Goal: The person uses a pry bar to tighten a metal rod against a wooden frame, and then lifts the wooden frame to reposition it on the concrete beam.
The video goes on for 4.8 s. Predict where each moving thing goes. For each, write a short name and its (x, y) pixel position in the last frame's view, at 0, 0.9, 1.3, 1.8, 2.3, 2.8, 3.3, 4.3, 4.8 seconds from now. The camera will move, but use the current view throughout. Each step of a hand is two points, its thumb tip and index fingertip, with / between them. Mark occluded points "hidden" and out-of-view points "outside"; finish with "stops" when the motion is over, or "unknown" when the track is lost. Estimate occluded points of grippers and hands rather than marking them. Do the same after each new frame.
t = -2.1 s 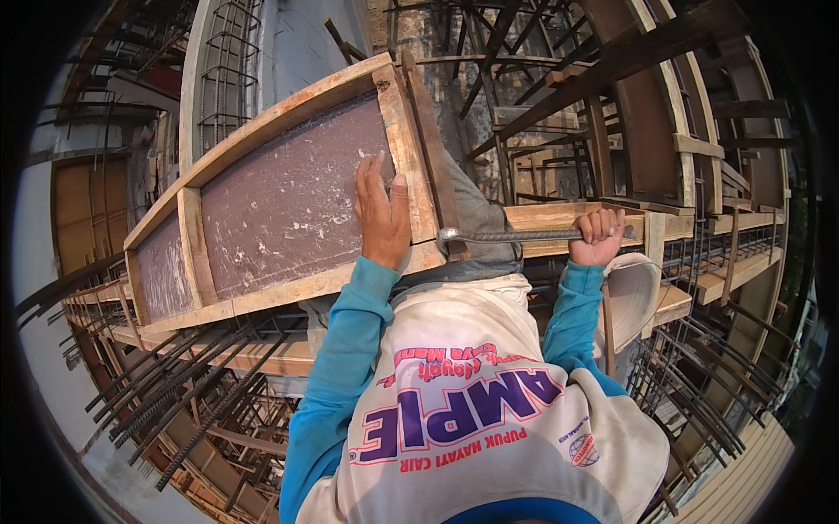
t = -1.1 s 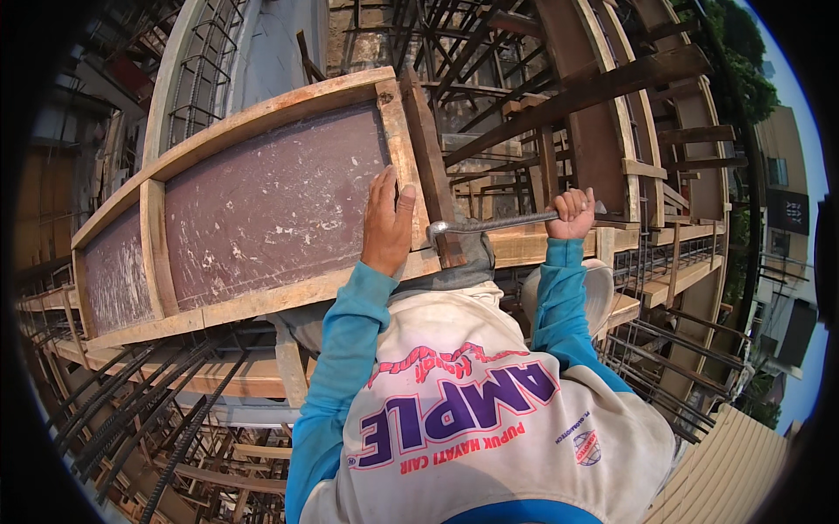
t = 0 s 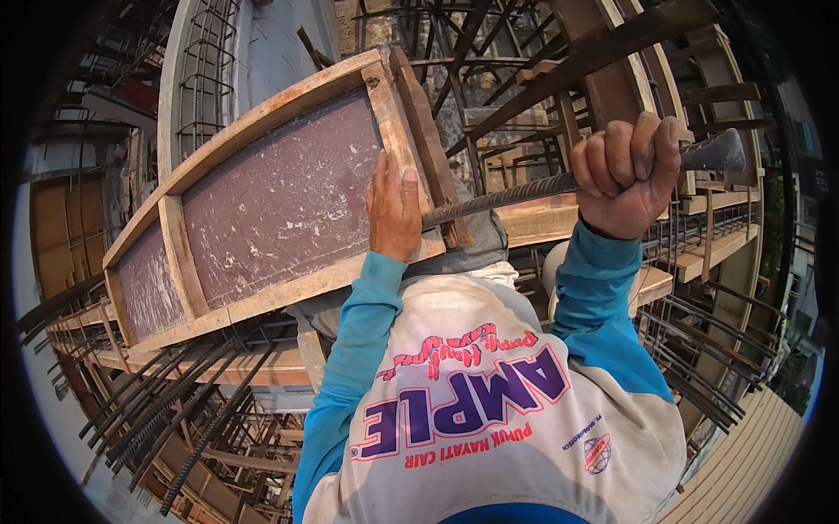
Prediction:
steel rebar pry bar: (551, 186) (509, 211) (510, 215) (535, 217) (587, 268) (548, 200) (524, 189) (503, 184) (505, 207)
wood-framed plywood formwork panel: (269, 210) (282, 202) (280, 204) (271, 204) (269, 215) (259, 219) (272, 207) (274, 202) (292, 191)
left hand: (415, 177)/(393, 155) (451, 195)/(407, 158) (459, 203)/(414, 160) (434, 193)/(420, 161) (416, 181)/(414, 156) (409, 179)/(409, 158) (443, 195)/(420, 166) (448, 204)/(433, 191) (458, 229)/(444, 229)
right hand: (671, 119)/(648, 164) (581, 174)/(576, 194) (581, 164)/(577, 183) (614, 168)/(607, 190) (725, 226)/(686, 256) (644, 150)/(636, 174) (601, 144)/(595, 164) (591, 139)/(586, 158) (586, 145)/(583, 164)

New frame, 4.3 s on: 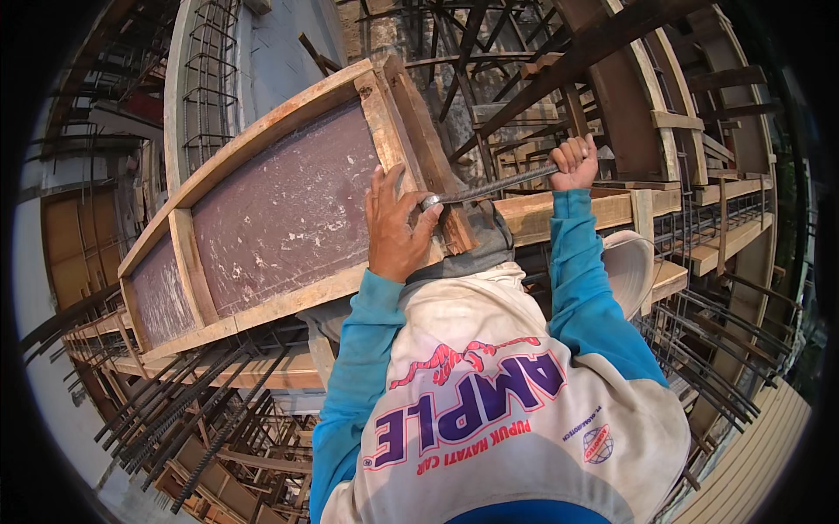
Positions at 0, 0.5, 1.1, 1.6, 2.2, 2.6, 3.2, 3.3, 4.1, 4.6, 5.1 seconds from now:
steel rebar pry bar: (505, 183) (507, 206) (529, 212) (547, 212) (544, 203) (539, 222) (545, 219) (542, 214) (556, 224) (523, 215) (530, 211)
wood-framed plywood formwork panel: (271, 216) (287, 205) (290, 210) (287, 212) (269, 220) (277, 217) (274, 219) (274, 223) (274, 224) (277, 223) (278, 215)
left hand: (443, 209)/(428, 195) (453, 234)/(441, 233) (460, 291)/(450, 234) (453, 284)/(453, 222) (456, 274)/(456, 245) (458, 273)/(454, 242) (452, 276)/(448, 248) (454, 272)/(449, 248) (459, 266)/(451, 247) (457, 264)/(451, 246) (454, 265)/(449, 241)
right hand: (593, 131)/(589, 152) (588, 138)/(585, 158) (603, 138)/(597, 166) (643, 148)/(629, 175) (630, 133)/(619, 155) (630, 173)/(617, 193) (647, 161)/(631, 184) (636, 160)/(623, 181) (668, 179)/(647, 199) (599, 168)/(592, 184) (609, 152)/(604, 171)

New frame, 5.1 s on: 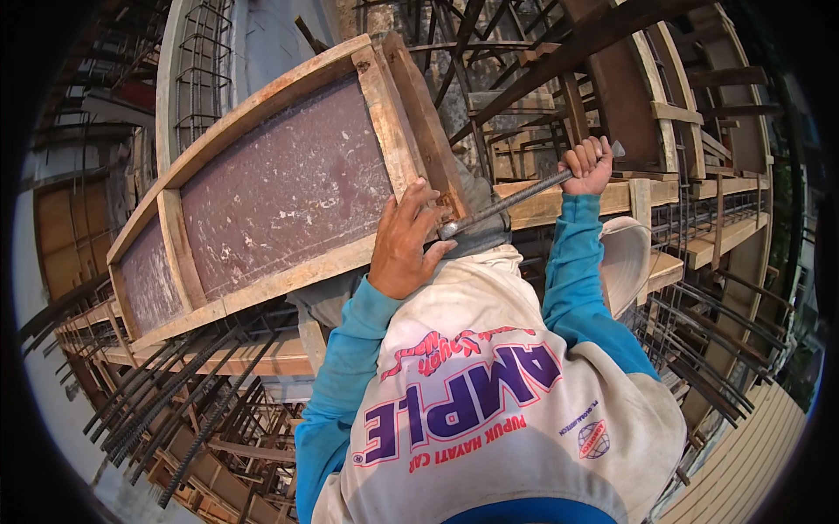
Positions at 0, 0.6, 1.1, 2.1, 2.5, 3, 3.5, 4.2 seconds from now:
steel rebar pry bar: (527, 193) (532, 196) (549, 196) (456, 167) (539, 131) (542, 222) (540, 192) (526, 178)
left hand: (449, 245)/(444, 220) (444, 240)/(436, 225) (474, 271)/(446, 191) (372, 247)/(378, 179) (436, 254)/(399, 188) (424, 248)/(395, 218) outside outside
right hand: (607, 136)/(602, 154) (620, 147)/(613, 165) (657, 145)/(645, 168) (531, 118)/(522, 125) (544, 147)/(527, 160) (564, 221)/(567, 252) (560, 198)/(565, 226) (543, 186)/(547, 205)

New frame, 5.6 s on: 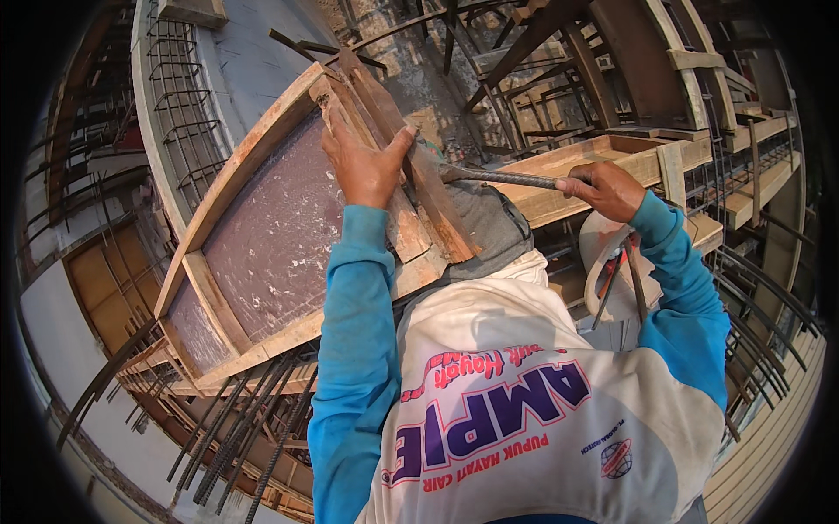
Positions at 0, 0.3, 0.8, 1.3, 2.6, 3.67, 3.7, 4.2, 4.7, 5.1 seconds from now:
steel rebar pry bar: (531, 181) (484, 102) (461, 80) (455, 92) (409, 198) (232, 178) (233, 179) (236, 245) (301, 242) (210, 221)
left hand: (415, 133)/(333, 106) (404, 129)/(339, 113) (403, 131)/(347, 113) (405, 133)/(348, 115) (382, 196)/(333, 155) (126, 159)/(176, 189) (130, 163)/(177, 204) (191, 282)/(211, 286) (237, 307)/(262, 304) (152, 240)/(190, 242)
right hand: (560, 185)/(575, 192) (501, 114)/(516, 129) (467, 82)/(488, 94) (463, 94)/(473, 101) (421, 133)/(391, 180) (279, 187)/(299, 157) (268, 190)/(283, 151) (266, 231)/(265, 220) (303, 266)/(298, 258) (240, 221)/(240, 205)

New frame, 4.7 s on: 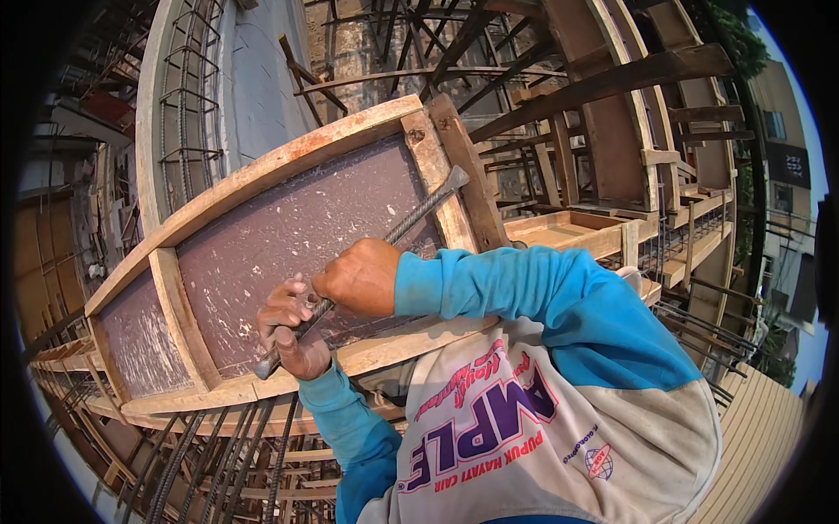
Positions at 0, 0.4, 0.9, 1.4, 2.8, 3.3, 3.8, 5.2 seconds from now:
steel rebar pry bar: (361, 262) (342, 198) (383, 130) (376, 222) (566, 167) (566, 204) (469, 246) (378, 357)
left hand: (276, 328)/(299, 328) (327, 175)/(343, 212) (398, 9)/(372, 114) (379, 251)/(358, 274) (500, 240)/(464, 187) (466, 264)/(454, 251) (393, 283)/(384, 270) (368, 297)/(362, 288)
right hand: (341, 291)/(337, 281) (341, 216)/(339, 197) (345, 156)/(352, 155) (358, 225)/(353, 210) (550, 137)/(538, 174) (572, 155)/(562, 189) (443, 263)/(441, 266) (329, 361)/(340, 338)

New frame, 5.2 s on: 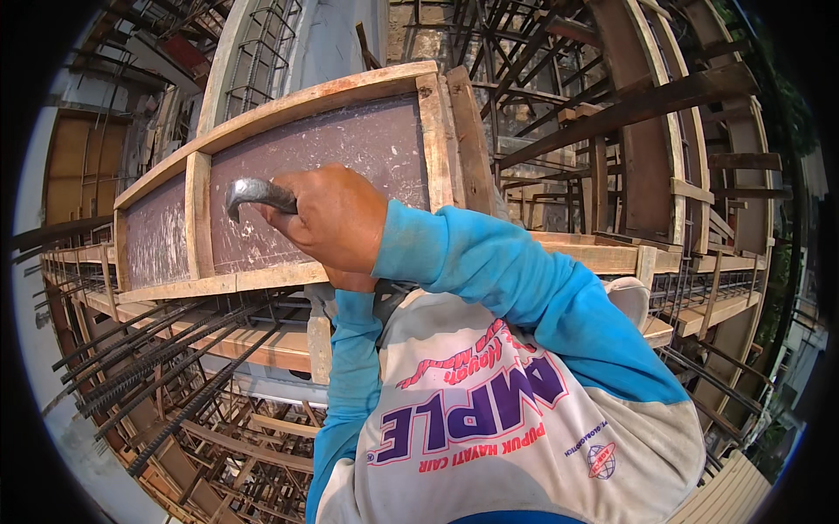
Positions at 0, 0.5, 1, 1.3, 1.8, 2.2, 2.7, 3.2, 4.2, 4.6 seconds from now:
steel rebar pry bar: (328, 214) (386, 139) (352, 186) (385, 154) (441, 147) (449, 142) (491, 123) (516, 108) (413, 136) (480, 78)
right hand: (285, 188)/(305, 189) (306, 165)/(321, 175) (296, 174)/(308, 175) (297, 144)/(311, 157) (389, 98)/(411, 133) (393, 106)/(428, 145) (462, 53)/(487, 102) (499, 28)/(523, 75) (337, 90)/(356, 115) (442, 5)/(472, 45)

